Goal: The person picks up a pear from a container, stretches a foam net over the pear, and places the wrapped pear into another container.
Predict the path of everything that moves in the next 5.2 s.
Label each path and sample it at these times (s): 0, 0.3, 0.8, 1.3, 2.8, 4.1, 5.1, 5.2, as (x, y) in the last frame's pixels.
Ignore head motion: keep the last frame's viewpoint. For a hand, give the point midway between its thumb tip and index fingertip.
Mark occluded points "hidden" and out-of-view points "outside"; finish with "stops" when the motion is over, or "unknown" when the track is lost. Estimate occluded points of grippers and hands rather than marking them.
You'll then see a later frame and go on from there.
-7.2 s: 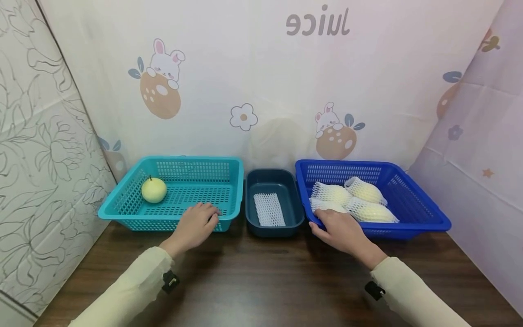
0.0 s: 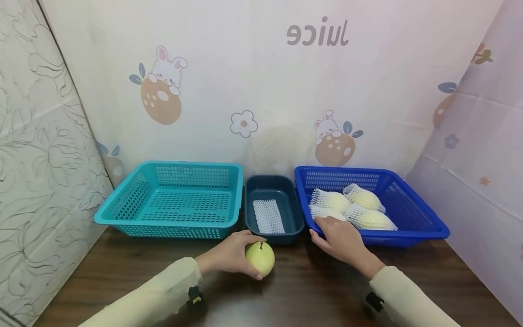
white foam net sleeve: (268, 216) (268, 216) (268, 216) (268, 216) (268, 218) (271, 210) (275, 207) (278, 212)
right hand: (321, 228) (321, 228) (320, 229) (310, 203) (270, 206) (274, 191) (287, 188) (291, 192)

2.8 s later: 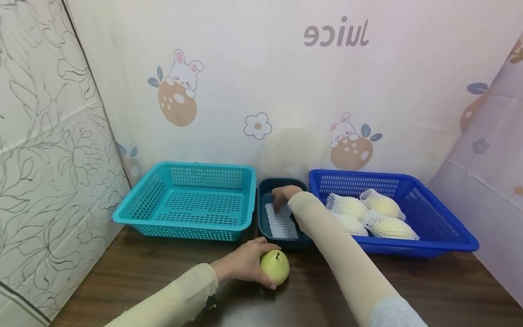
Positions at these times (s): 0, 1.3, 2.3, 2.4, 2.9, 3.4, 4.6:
white foam net sleeve: (281, 222) (284, 214) (290, 212) (293, 217) (302, 228) (297, 229) (280, 229)
left hand: (287, 269) (288, 269) (288, 269) (289, 269) (292, 270) (284, 257) (281, 226)
right hand: (282, 209) (287, 194) (302, 192) (306, 196) (317, 209) (315, 208) (306, 220)

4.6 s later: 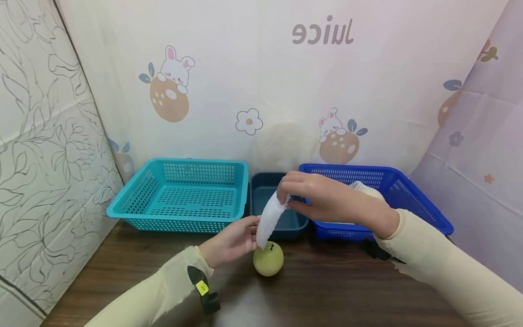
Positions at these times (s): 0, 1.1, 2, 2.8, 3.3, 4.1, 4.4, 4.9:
white foam net sleeve: (270, 219) (268, 205) (266, 209) (273, 221) (270, 238) (269, 245) (270, 247) (268, 251)
left hand: (271, 217) (272, 206) (276, 209) (272, 213) (270, 226) (265, 237) (265, 240) (262, 246)
right hand: (293, 208) (292, 208) (287, 212) (286, 218) (286, 230) (288, 247) (288, 248) (291, 251)

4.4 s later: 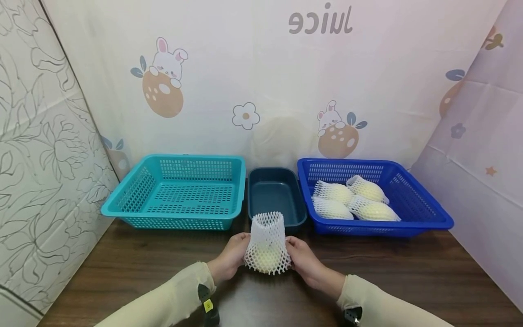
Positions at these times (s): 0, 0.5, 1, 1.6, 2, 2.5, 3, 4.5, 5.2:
yellow pear: (267, 255) (266, 257) (267, 255) (269, 243) (270, 240) (270, 239) (270, 238) (288, 218) (349, 173)
white foam net sleeve: (268, 244) (266, 248) (267, 246) (269, 236) (269, 234) (270, 232) (267, 229) (285, 207) (343, 165)
left hand: (264, 238) (260, 243) (263, 233) (261, 230) (261, 230) (262, 230) (263, 226) (267, 221) (232, 200)
right hand: (287, 245) (290, 248) (289, 245) (290, 234) (289, 232) (287, 231) (292, 223) (294, 212) (355, 173)

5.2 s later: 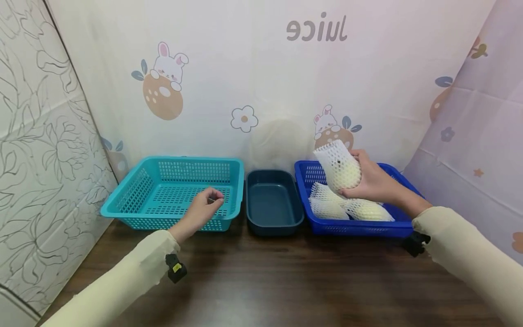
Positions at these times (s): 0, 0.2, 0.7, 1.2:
yellow pear: (344, 174) (351, 173) (352, 178) (346, 188)
white foam net sleeve: (339, 166) (346, 166) (347, 175) (342, 185)
left hand: (231, 200) (230, 207) (237, 218) (237, 219)
right hand: (350, 173) (359, 173) (364, 181) (357, 190)

